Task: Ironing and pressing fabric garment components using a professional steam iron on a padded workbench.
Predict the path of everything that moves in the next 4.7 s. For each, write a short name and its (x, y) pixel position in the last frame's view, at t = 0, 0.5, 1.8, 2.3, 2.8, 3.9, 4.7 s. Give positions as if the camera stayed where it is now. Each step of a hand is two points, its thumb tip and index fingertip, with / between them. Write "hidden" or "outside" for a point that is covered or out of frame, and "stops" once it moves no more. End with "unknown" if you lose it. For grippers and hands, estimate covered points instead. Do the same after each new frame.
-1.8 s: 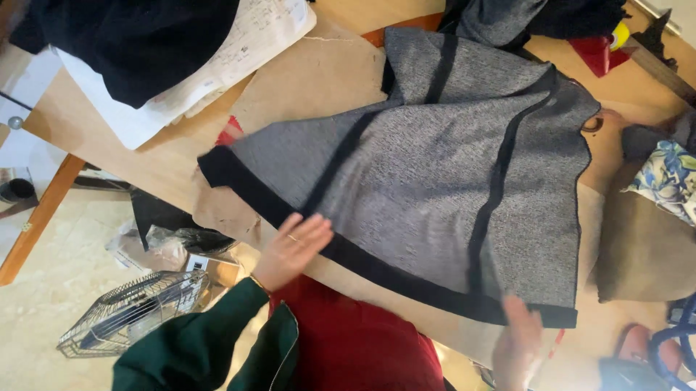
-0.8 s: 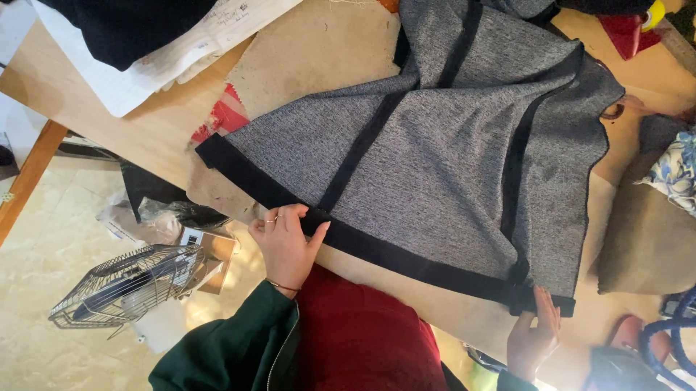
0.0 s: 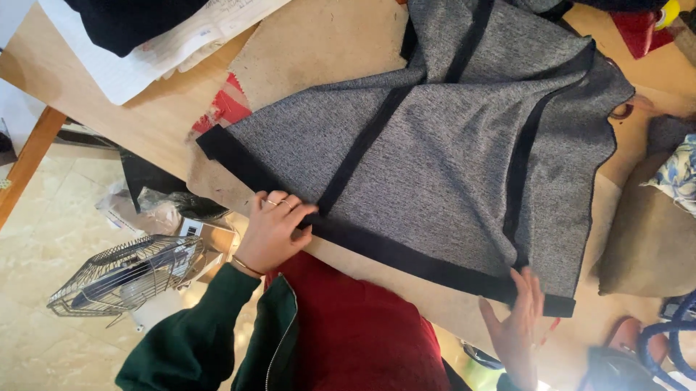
large grey garment panel with black stripes: (444, 163) (447, 166) (457, 158) (382, 102) outside outside outside
small black and grey garment piece: hidden hidden hidden hidden (511, 67) (497, 74) (510, 188)
bunch of grey and black fabric pieces: outside outside outside outside outside outside (565, 49)
left hand: (308, 226)/(314, 210) (292, 244)/(287, 247) (396, 241)/(419, 216) (376, 61)/(364, 55) outside (509, 59)/(501, 51) (459, 166)/(468, 151)
right hand: (486, 302)/(514, 273) (478, 295)/(484, 286) (573, 325)/(561, 325) (455, 256)/(459, 245) (497, 272)/(497, 278) (496, 273)/(495, 279) (522, 252)/(510, 243)

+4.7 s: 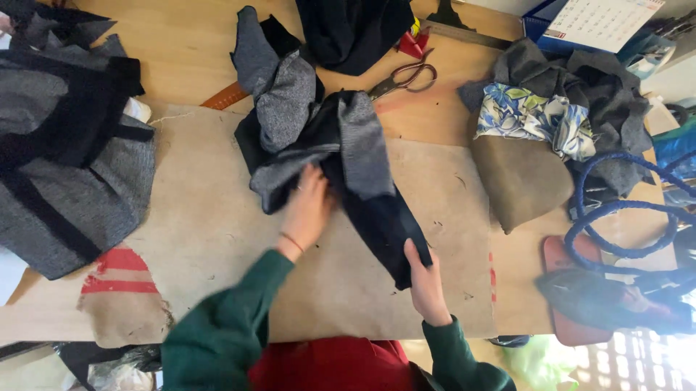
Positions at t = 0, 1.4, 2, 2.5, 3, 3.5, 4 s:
small black and grey garment piece: (370, 195) (414, 212) (415, 260) (339, 190) (360, 167) (462, 202) (418, 149)
bunch of grey and black fabric pieces: (281, 109) (237, 93) stops
brown pressing cushion: (520, 174) (520, 174) (520, 174) (499, 178) (437, 235) (372, 264) (372, 264)
left hand: (332, 198)/(331, 183) (359, 211)/(347, 198) (377, 235)/(363, 248) (291, 141)/(286, 145) (338, 112)/(322, 137) (419, 202)/(465, 200) unknown
right hand: (407, 239)/(397, 236) (493, 260)/(495, 249) (539, 204)/(542, 212) (505, 206)/(497, 211) (491, 227)/(489, 222) (414, 320)/(409, 324) (524, 188)/(521, 174)

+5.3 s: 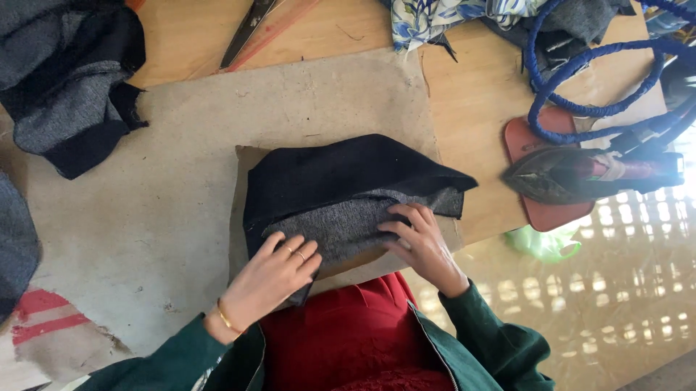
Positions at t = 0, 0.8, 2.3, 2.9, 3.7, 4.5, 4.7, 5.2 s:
small black and grey garment piece: (348, 201) (344, 186) (345, 206) (342, 203) (339, 203) (339, 203) (339, 204) (341, 197)
steam iron with red handle: (582, 176) (582, 176) (582, 176) (582, 176) (577, 176) (469, 253) (464, 251) (446, 229)
left hand: (307, 279)/(319, 253) (290, 182)/(295, 195) (400, 241)/(383, 201) (398, 229)/(381, 202) (402, 248)/(390, 205) (402, 245)/(392, 205) (394, 239)/(376, 200) (368, 213)/(349, 190)
right hand: (378, 246)/(380, 225) (351, 225)/(343, 217) (400, 232)/(398, 211) (402, 239)/(397, 219) (585, 181)/(584, 169) (470, 253)/(480, 227) (464, 253)/(475, 226) (444, 229)/(452, 203)

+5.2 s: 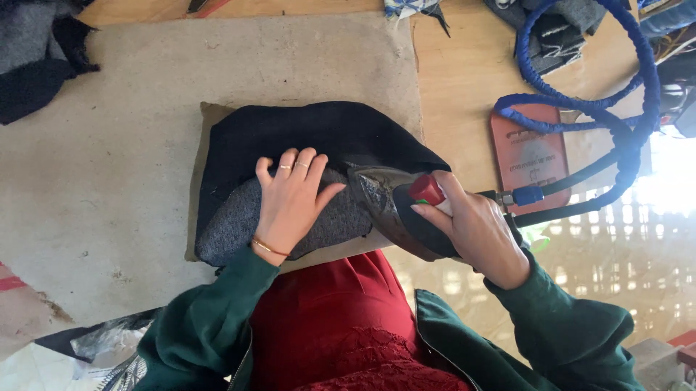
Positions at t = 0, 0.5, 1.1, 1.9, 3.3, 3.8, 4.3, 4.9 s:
small black and grey garment piece: (315, 168) (316, 167) (303, 165) (301, 166) (288, 170) (301, 171) (305, 171) (321, 167)
steam iron with red handle: (422, 209) (409, 201) (388, 190) (377, 184) (392, 188) (420, 210) (339, 176) (442, 261)
left hand: (343, 187)/(325, 162) (325, 199)/(310, 163) (320, 197)/(290, 173) (294, 185)/(273, 176) (225, 166)/(224, 155) (228, 166)/(225, 155) (233, 162)/(228, 153) (264, 187)/(253, 160)
right hand: (420, 209)/(431, 183) (407, 201)/(419, 173) (390, 188)/(402, 160) (383, 179)/(393, 151) (390, 179)/(410, 151) (417, 199)/(436, 187) (329, 182)/(348, 156) (449, 254)/(460, 241)

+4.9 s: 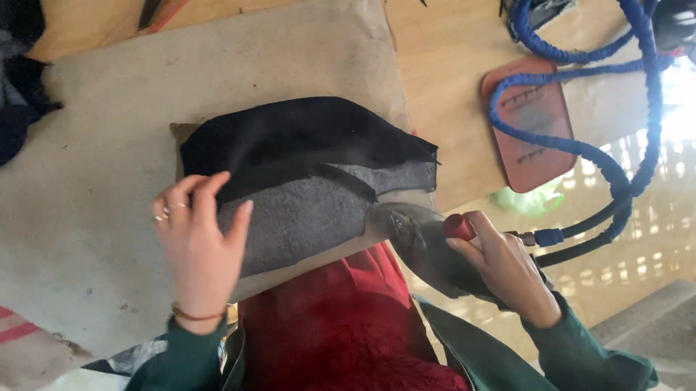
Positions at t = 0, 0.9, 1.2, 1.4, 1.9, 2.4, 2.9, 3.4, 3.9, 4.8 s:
small black and grey garment piece: (304, 174) (275, 181) (271, 181) (273, 180) (275, 183) (300, 179) (297, 179) (300, 179) (307, 171) (222, 135)
steam iron with red handle: (446, 248) (320, 191) (287, 194) (288, 189) (382, 190) (447, 226) (531, 146) stops
left hand: (248, 204)/(232, 180) (275, 275)/(256, 253) (270, 276)/(248, 254) (274, 271)/(256, 252) (295, 257)/(282, 236) (343, 231)/(332, 195) (351, 224)/(331, 183) (271, 177)/(281, 139) (284, 161)/(269, 142) (203, 236)/(183, 226)
right hand: (451, 242)/(462, 226) (304, 199)/(319, 172) (267, 207)/(278, 177) (271, 204)/(286, 172) (376, 186)/(397, 160) (444, 218)/(457, 200) (539, 112)/(542, 112) (476, 122)/(493, 81) (480, 92)/(466, 68) (308, 140)/(322, 130)

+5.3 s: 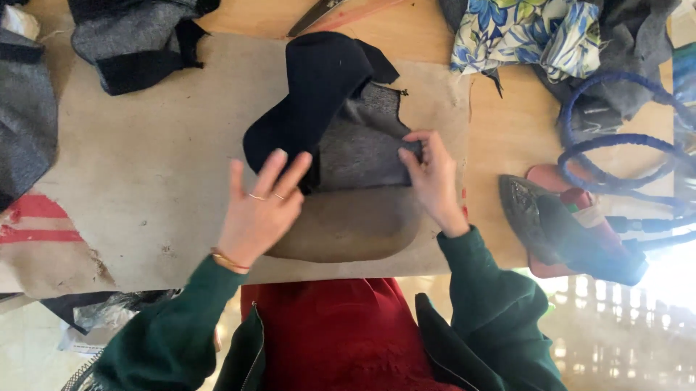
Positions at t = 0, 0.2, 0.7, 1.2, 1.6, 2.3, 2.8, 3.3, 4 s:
small black and grey garment piece: (332, 125) (362, 132) (386, 146) (384, 144) (382, 144) (379, 141) (379, 138) stops
steam iron with red handle: (565, 228) (565, 228) (565, 228) (564, 225) (550, 233) (437, 225) (427, 228) (422, 192) (422, 184)
left hand: (300, 194)/(303, 186) (363, 222)/(362, 222) (355, 230)/(364, 222) (376, 247)/(374, 209) (379, 229)/(371, 205) (364, 224)/(360, 199) (361, 232)/(349, 197) stops
right hand: (407, 151)/(411, 140) (437, 146)/(440, 138) (388, 238)/(390, 212) (569, 203)/(588, 210) (549, 216)/(565, 204) (423, 225)/(439, 205) (413, 234)/(435, 217) (404, 187)/(426, 174) (401, 176)/(426, 162)

